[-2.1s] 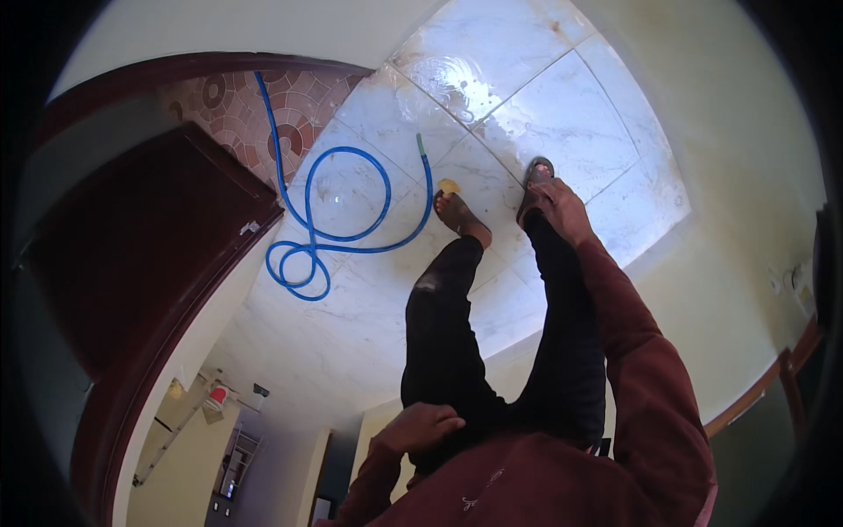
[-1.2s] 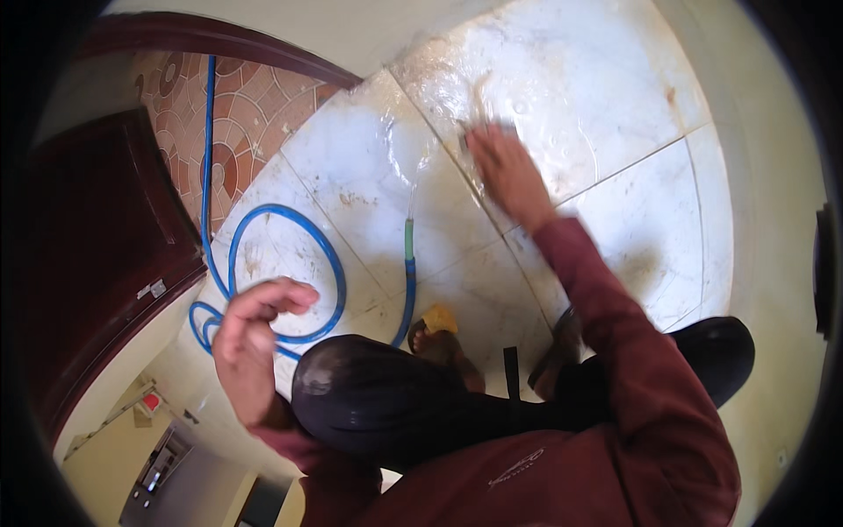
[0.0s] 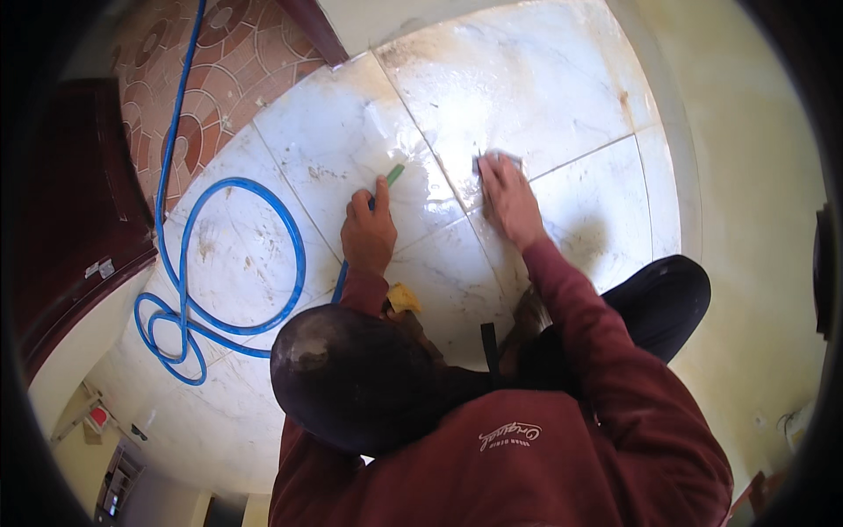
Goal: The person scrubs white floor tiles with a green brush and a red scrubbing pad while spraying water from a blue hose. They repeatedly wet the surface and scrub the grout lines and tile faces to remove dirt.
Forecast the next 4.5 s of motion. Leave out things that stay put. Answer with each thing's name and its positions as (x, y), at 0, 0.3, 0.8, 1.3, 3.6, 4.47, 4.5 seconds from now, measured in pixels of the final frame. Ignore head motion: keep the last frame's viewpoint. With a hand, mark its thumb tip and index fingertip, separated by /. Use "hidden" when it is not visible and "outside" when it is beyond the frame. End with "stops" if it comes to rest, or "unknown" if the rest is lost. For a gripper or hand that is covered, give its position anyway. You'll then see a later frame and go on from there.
blue hose with green nozzle: (391, 178) (394, 177) (380, 162) (373, 169) (346, 256) (251, 225) (251, 227)
red scrubbing pad: (497, 162) (496, 161) (494, 68) (404, 51) (324, 71) (343, 189) (331, 180)
left hand: (381, 210)/(383, 185) (384, 207)/(386, 183) (371, 189)/(372, 163) (360, 196)/(359, 170) (381, 191)/(369, 172) (259, 247)/(242, 236) (260, 247)/(243, 236)
right hand: (486, 189)/(483, 163) (492, 187)/(481, 160) (477, 85)/(477, 65) (414, 56)/(401, 49) (296, 113)/(309, 82) (341, 231)/(323, 195) (340, 228)/(322, 192)

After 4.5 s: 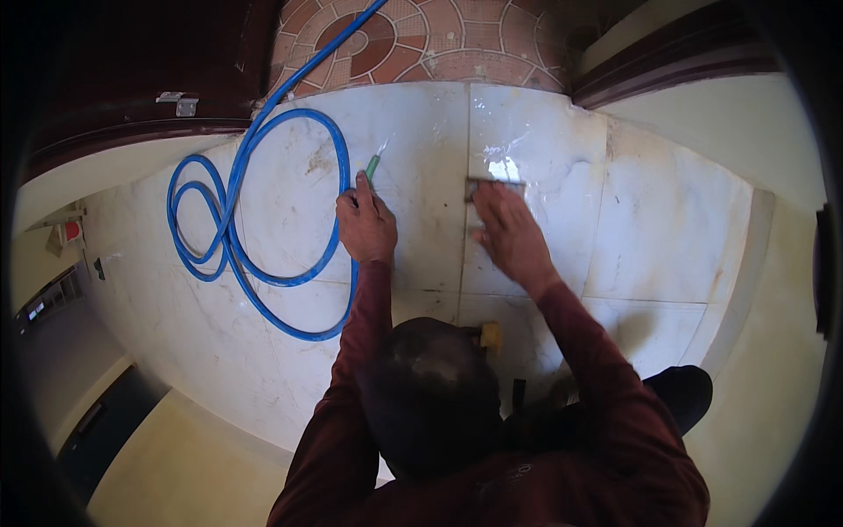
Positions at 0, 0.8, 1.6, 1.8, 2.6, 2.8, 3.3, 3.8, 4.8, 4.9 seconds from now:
blue hose with green nozzle: (371, 169) (371, 163) (376, 159) (370, 163) (369, 165) (368, 165) (362, 164) (363, 163) (435, 172) (518, 195)
red scrubbing pad: (494, 188) (571, 108) (561, 86) (565, 104) (498, 95) (555, 98) (593, 117) (617, 161) (626, 193) (634, 208)
left hand: (371, 195)/(363, 173) (372, 187)/(362, 166) (378, 186)/(367, 164) (370, 188)/(358, 167) (371, 190)/(361, 167) (368, 190)/(357, 167) (363, 190)/(352, 167) (364, 188)/(353, 166) (431, 187)/(429, 164) (507, 210)/(514, 183)
right hand: (472, 235)/(479, 193) (523, 121)/(559, 100) (520, 103)/(553, 82) (516, 120)/(553, 97) (470, 118)/(494, 86) (535, 123)/(550, 97) (570, 135)/(582, 114) (602, 171)/(612, 154) (609, 210)/(618, 192) (627, 224)/(631, 204)

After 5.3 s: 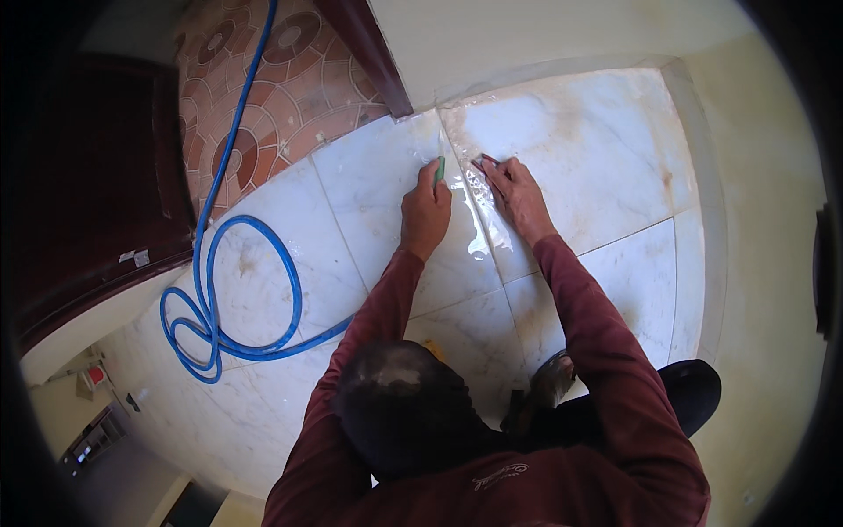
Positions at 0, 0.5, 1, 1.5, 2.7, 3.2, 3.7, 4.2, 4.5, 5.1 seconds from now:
blue hose with green nozzle: (440, 171) (454, 171) (450, 177) (459, 176) (453, 177) (441, 181) (450, 183) (442, 187) (451, 189) (449, 188)
red scrubbing pad: (486, 165) (466, 111) (490, 102) (532, 86) (465, 139) (446, 94) (530, 69) (573, 60) (645, 64) (600, 77)
left hand: (442, 183)/(436, 162) (452, 187)/(449, 166) (445, 190)/(446, 165) (452, 193)/(453, 169) (448, 188)/(449, 164) (439, 197)/(439, 173) (440, 205)/(445, 179) (433, 203)/(439, 177) (443, 203)/(450, 176) (442, 202)/(449, 175)
right hand: (493, 182)/(483, 163) (475, 129)/(460, 114) (487, 125)/(478, 109) (525, 94)/(520, 87) (467, 148)/(463, 139) (463, 81)/(468, 88) (543, 59)/(539, 66) (592, 52)/(588, 59) (651, 57)/(651, 62) (593, 82)/(596, 75)

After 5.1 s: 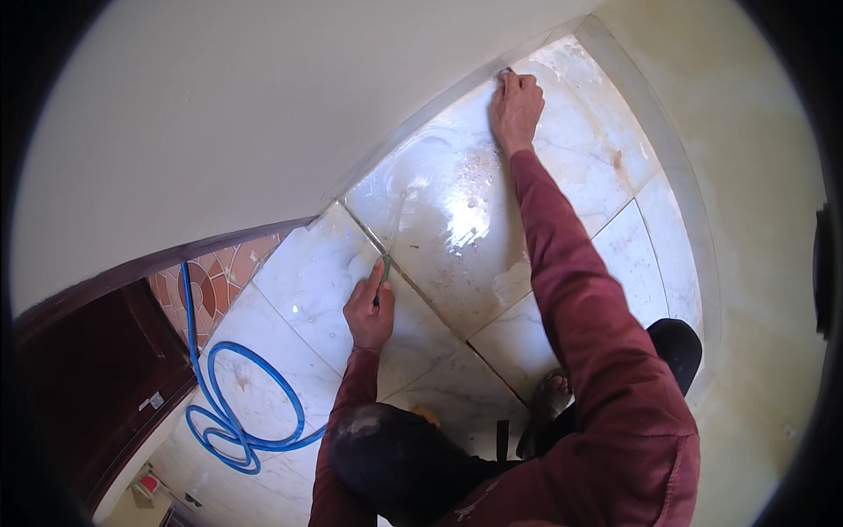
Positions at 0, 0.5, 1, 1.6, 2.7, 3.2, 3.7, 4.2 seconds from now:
blue hose with green nozzle: (385, 269) (389, 258) (387, 265) (388, 256) (392, 290) (392, 314) (415, 308) (418, 309)
red scrubbing pad: (507, 75) (447, 122) (440, 119) (394, 160) (362, 215) (393, 282) (373, 219) (349, 219)
left hand: (383, 283)/(380, 257) (388, 276)/(383, 252) (385, 281)/(379, 256) (386, 269)/(381, 244) (395, 308)/(389, 286) (395, 327)/(384, 306) (414, 324)/(409, 301) (417, 321)/(412, 300)
right hand: (501, 85)/(502, 75) (427, 143)/(424, 133) (451, 130)/(432, 118) (390, 189)/(379, 177) (381, 223)/(365, 215) (409, 291)/(384, 283) (382, 223)/(374, 220) (362, 222)/(349, 219)

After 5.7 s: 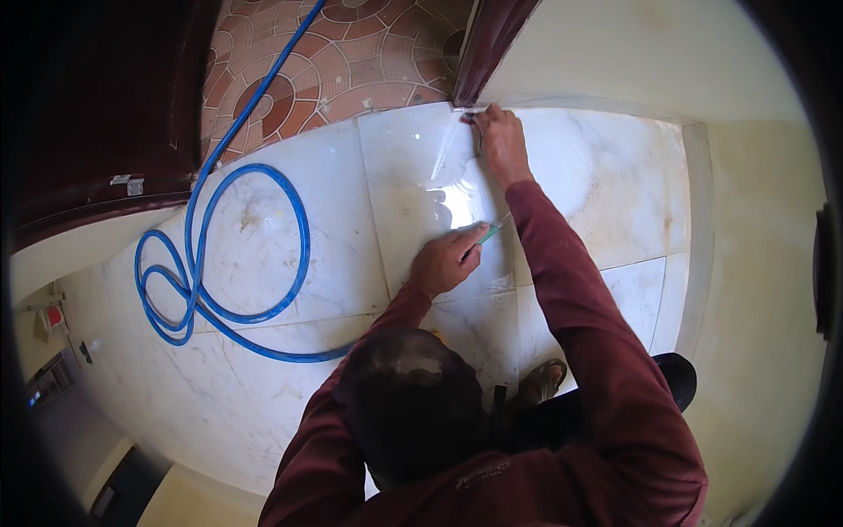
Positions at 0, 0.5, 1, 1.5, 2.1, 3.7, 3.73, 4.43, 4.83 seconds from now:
blue hose with green nozzle: (489, 233) (481, 236) (487, 234) (478, 242) (513, 294) (472, 373) (466, 373) (360, 325) (307, 324)
red scrubbing pad: (472, 119) (478, 153) (488, 130) (461, 200) (483, 189) (468, 340) (465, 341) (373, 176) (489, 227)
left hand: (478, 247)/(488, 223) (469, 249)/(477, 226) (475, 249)/(486, 225) (471, 253)/(482, 232) (500, 302)/(512, 287) (461, 381)/(485, 368) (454, 379)/(476, 365) (367, 346)/(343, 324) (364, 347)/(351, 323)
right hand: (479, 123)/(476, 122) (483, 152)/(481, 150) (494, 134)/(494, 132) (471, 206)/(464, 201) (490, 193)/(490, 190) (476, 347)/(472, 341) (472, 346)/(467, 340) (352, 230)/(357, 193) (463, 254)/(487, 227)

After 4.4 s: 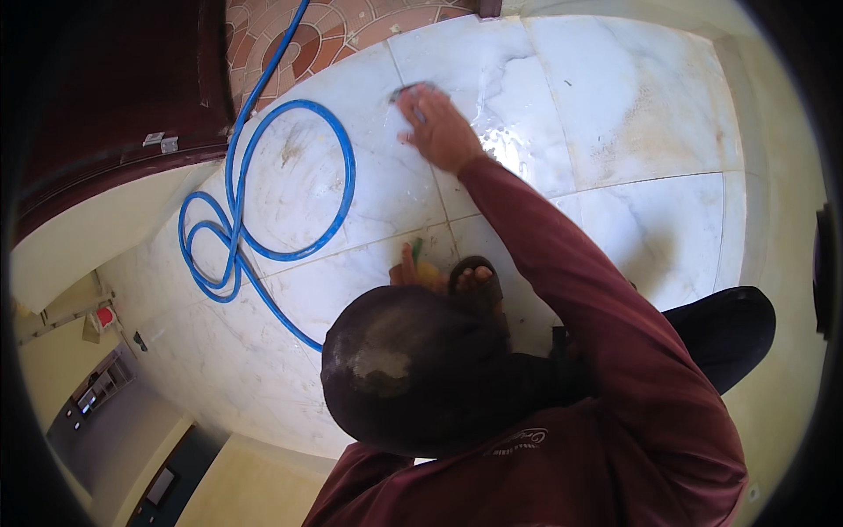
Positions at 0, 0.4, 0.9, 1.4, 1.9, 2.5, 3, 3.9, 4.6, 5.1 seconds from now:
blue hose with green nozzle: (416, 250) (359, 256) (530, 179) (561, 104) (599, 100) (632, 129) (642, 119) (647, 79) stops
red scrubbing pad: (414, 92) (541, 133) (648, 169) (688, 138) (696, 116) (697, 161) (662, 77) (680, 49) (719, 105) (690, 28)
left hand: (425, 273)/(397, 251) (421, 276)/(407, 251) (519, 185)/(524, 170) (565, 107)/(553, 101) (603, 103)/(590, 95) (630, 131)/(633, 119) (634, 126)/(641, 111) (645, 85)/(651, 71) stops
right hand: (399, 148)/(399, 110) (518, 164)/(539, 132) (623, 174)/(641, 163) (654, 116)/(678, 126) (666, 100)/(687, 106) (674, 152)/(692, 146) (668, 88)/(665, 77) (676, 55)/(683, 49) (699, 93)/(712, 90) (703, 35)/(701, 33)

